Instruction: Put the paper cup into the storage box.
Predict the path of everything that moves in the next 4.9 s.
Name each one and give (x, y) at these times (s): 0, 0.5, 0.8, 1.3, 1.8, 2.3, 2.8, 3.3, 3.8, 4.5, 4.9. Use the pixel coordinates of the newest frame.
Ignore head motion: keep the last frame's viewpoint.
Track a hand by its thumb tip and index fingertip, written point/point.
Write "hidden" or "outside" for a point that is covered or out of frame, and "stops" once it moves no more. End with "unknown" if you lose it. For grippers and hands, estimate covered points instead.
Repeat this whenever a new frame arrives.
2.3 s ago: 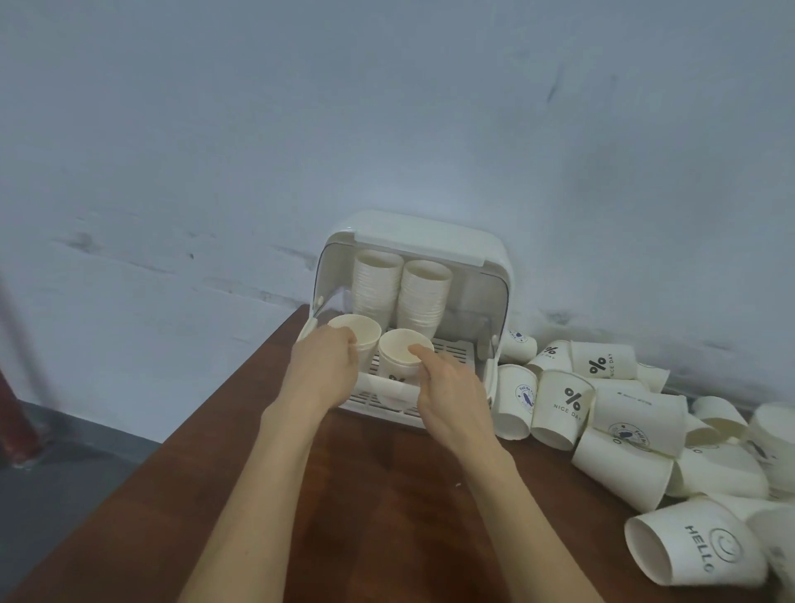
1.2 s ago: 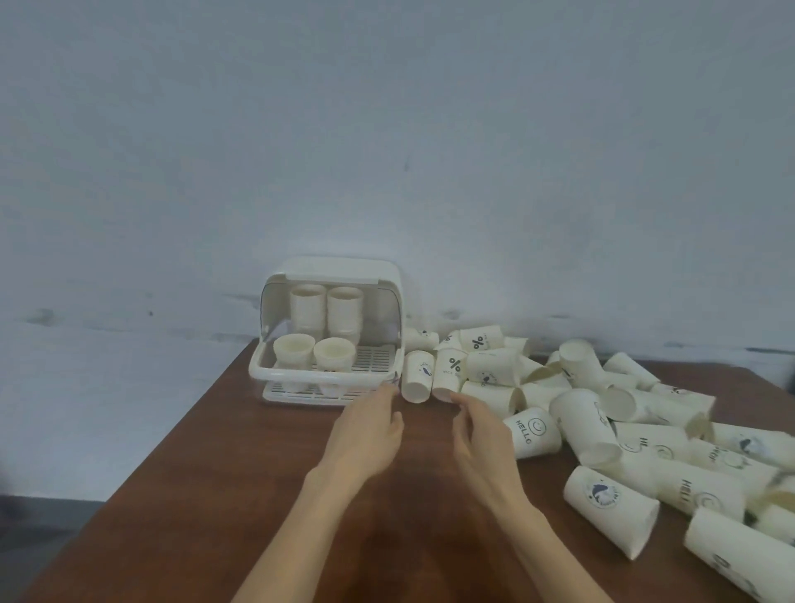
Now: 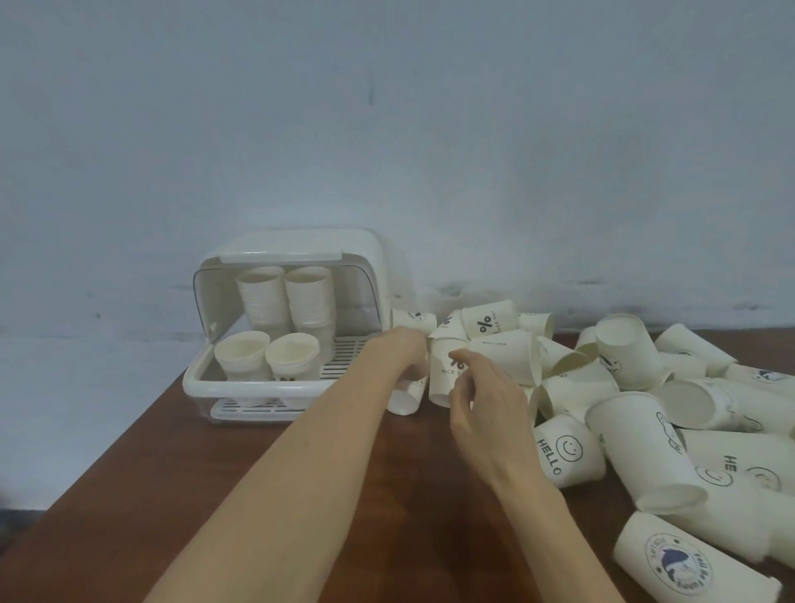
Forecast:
white paper cup with blue round logo: (409, 389) (411, 382) (413, 412) (490, 521) outside outside outside outside outside (364, 598) (236, 564)
white paper cup with black print: outside outside outside outside outside outside outside outside outside (506, 473) (405, 449)
left hand: (409, 361)/(406, 364) (385, 379)/(391, 367) (381, 418)/(383, 404) (460, 509)/(447, 499) outside outside outside outside outside (341, 553)/(344, 576) (213, 519)/(219, 539)
right hand: (462, 379)/(450, 350) (459, 407)/(447, 373) (484, 447)/(462, 411) (618, 541)/(580, 460) outside/(768, 558) outside outside outside outside (534, 563)/(527, 538) (379, 520)/(387, 515)

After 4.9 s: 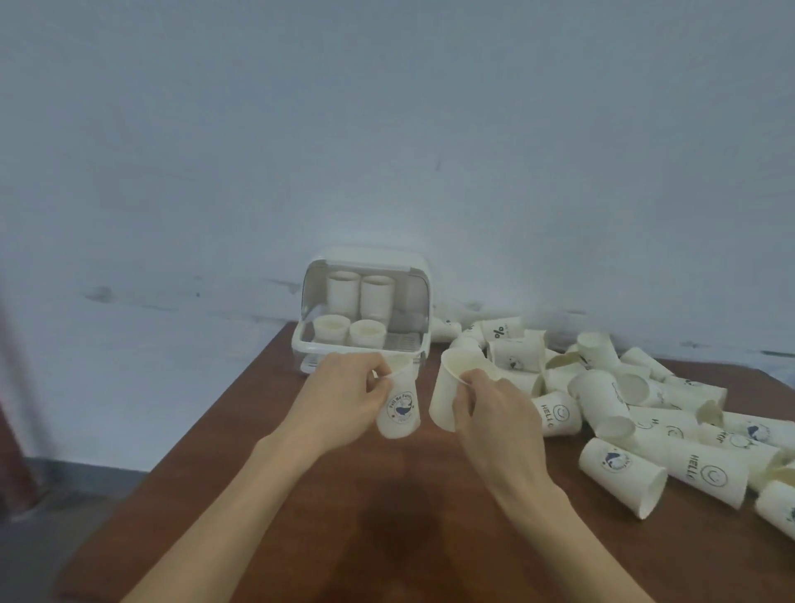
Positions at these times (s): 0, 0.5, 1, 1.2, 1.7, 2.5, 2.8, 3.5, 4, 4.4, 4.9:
white paper cup with blue round logo: (397, 399) (354, 366) (321, 293) (322, 288) (330, 304) (331, 322) stops
white paper cup with black print: (455, 388) (400, 366) (374, 320) (374, 322) (380, 322) (382, 328) (386, 321) (370, 312) (367, 329) stops
left hand: (387, 378)/(390, 387) (342, 351)/(347, 358) (312, 293)/(317, 307) (313, 293)/(316, 303) (320, 310)/(324, 320) (321, 342)/(324, 330) (324, 336)/(328, 331) (322, 341)/(328, 330) (321, 344)/(327, 334) (322, 343)/(328, 333) (321, 345)/(327, 326)
right hand: (464, 389)/(466, 391) (408, 368)/(407, 369) (382, 315)/(381, 315) (385, 315)/(383, 316) (391, 314)/(387, 314) (396, 318)/(391, 321) (400, 314)/(397, 314) (383, 320)/(379, 317) (383, 337)/(376, 331) (381, 343)/(374, 335) (377, 340)/(373, 317)

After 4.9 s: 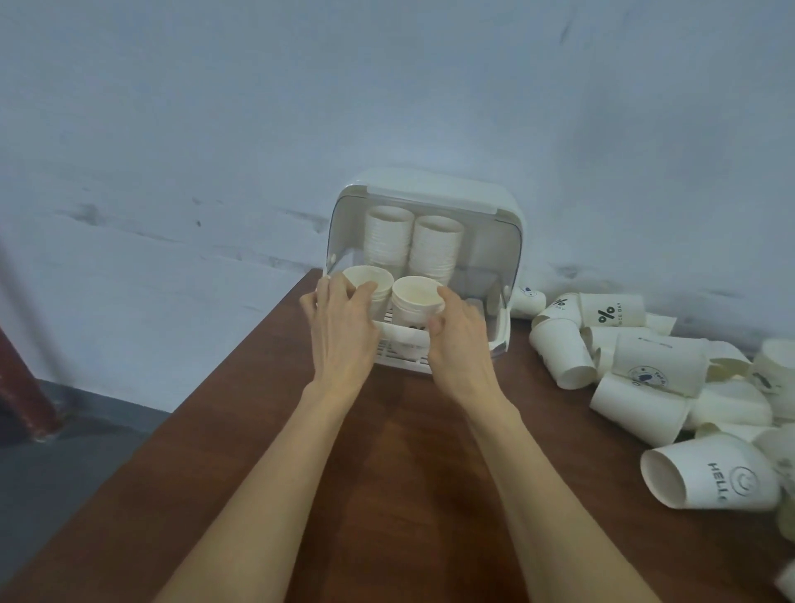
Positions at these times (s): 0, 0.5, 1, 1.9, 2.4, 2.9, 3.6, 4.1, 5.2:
white paper cup with blue logo and small text: (660, 364) (660, 364) (660, 364) (660, 364) (733, 328) outside outside outside outside
left hand: (354, 315)/(365, 288) (379, 333)/(384, 304) (509, 381)/(514, 359) (688, 371)/(688, 371) (772, 347)/(751, 333) outside outside outside outside
right hand: (438, 318)/(435, 283) (511, 361)/(506, 327) (654, 436)/(633, 395) outside/(794, 391) outside outside outside outside outside

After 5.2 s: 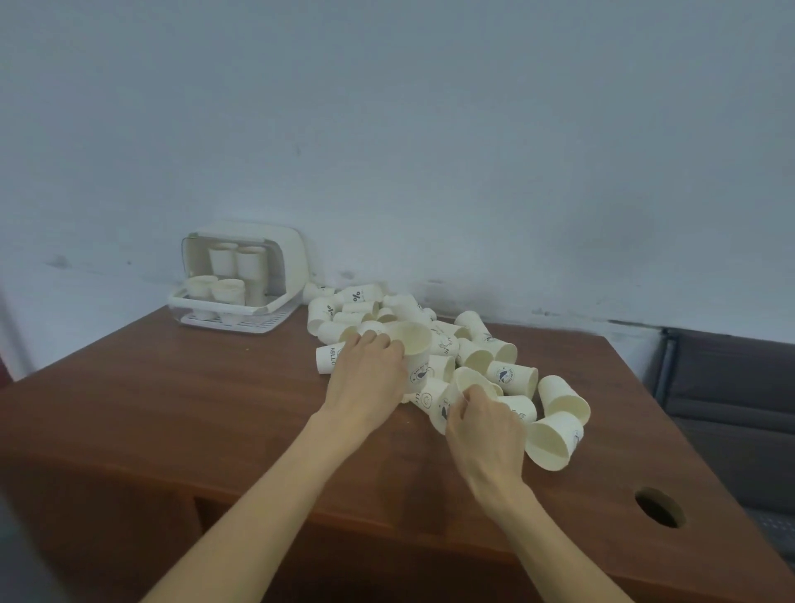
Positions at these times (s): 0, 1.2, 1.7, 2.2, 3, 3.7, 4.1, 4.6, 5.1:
white paper cup with blue logo and small text: (410, 353) (209, 304) (159, 293) (135, 288) (141, 281) (161, 283) (169, 288) (188, 253) (202, 277)
white paper cup with blue round logo: (466, 395) (266, 311) (220, 300) (198, 297) (200, 282) (225, 272) (228, 288) stops
left hand: (393, 363)/(391, 369) (195, 311)/(193, 317) (148, 292)/(148, 300) (122, 284)/(126, 289) (131, 281)/(132, 284) (148, 289)/(147, 291) (152, 293)/(146, 295) (176, 257)/(180, 263) (187, 274)/(195, 272)
right hand: (465, 394)/(467, 409) (255, 300)/(259, 303) (204, 290)/(211, 293) (181, 286)/(188, 291) (189, 277)/(196, 279) (223, 275)/(223, 273) (226, 294)/(223, 294) (227, 291)/(228, 292) (226, 286)/(228, 290)

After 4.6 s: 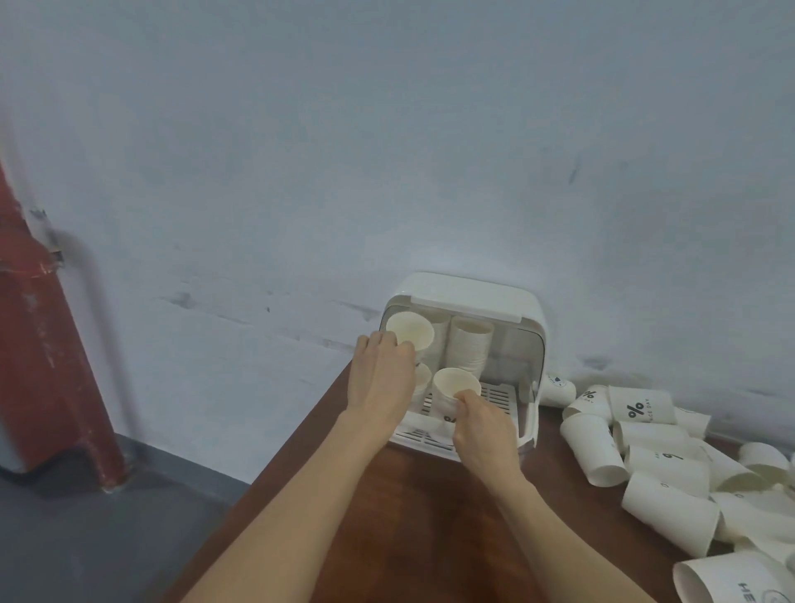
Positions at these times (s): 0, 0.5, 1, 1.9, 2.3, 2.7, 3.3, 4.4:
white paper cup with blue logo and small text: (410, 337) (416, 369) (412, 376) stops
left hand: (404, 349)/(403, 356) (405, 371)/(409, 364) (398, 396)/(407, 379) (460, 449)/(467, 428) (537, 504)/(537, 480) (677, 558)/(663, 525) outside outside
right hand: (465, 403)/(457, 399) (464, 396)/(458, 396) (464, 397)/(458, 395) (533, 477)/(516, 438) (622, 513)/(600, 466) (763, 541)/(726, 487) outside outside

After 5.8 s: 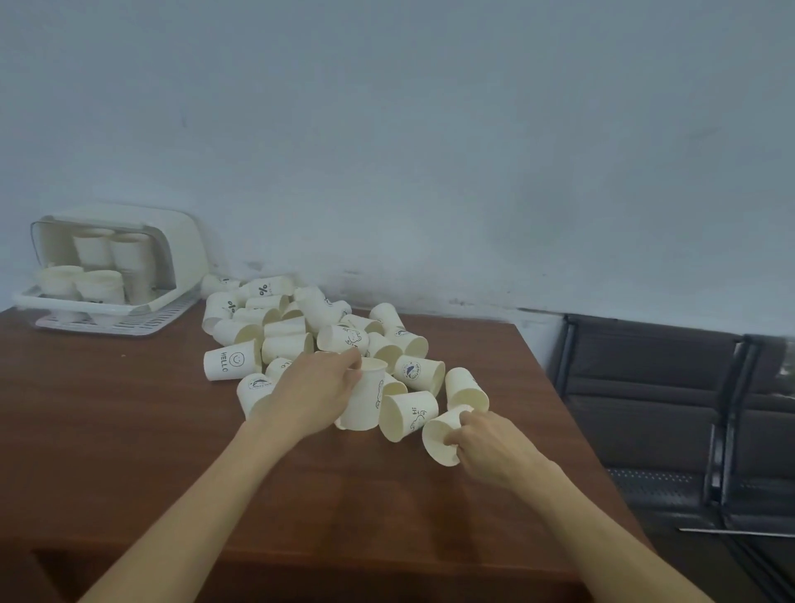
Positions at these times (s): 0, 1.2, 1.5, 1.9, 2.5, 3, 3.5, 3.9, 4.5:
white paper cup with cartoon drawing: (361, 394) (332, 388) (292, 373) (245, 360) (179, 346) (131, 336) (78, 322) (20, 312) outside
wide white paper cup with blue logo: (447, 435) (424, 388) (394, 365) (345, 357) (284, 345) (236, 338) (193, 329) (150, 322) (97, 292)
left hand: (354, 362)/(353, 369) (319, 348)/(320, 356) (282, 336)/(280, 346) (232, 335)/(230, 346) (166, 323)/(166, 329) (117, 314)/(114, 322) (67, 301)/(63, 309) (8, 292)/(6, 300) outside
right hand: (462, 436)/(441, 431) (433, 389)/(440, 386) (397, 363)/(403, 364) (342, 349)/(348, 354) (268, 335)/(277, 340) (210, 326)/(220, 333) (156, 314)/(168, 319) (104, 303)/(118, 307) (43, 277)/(58, 283)

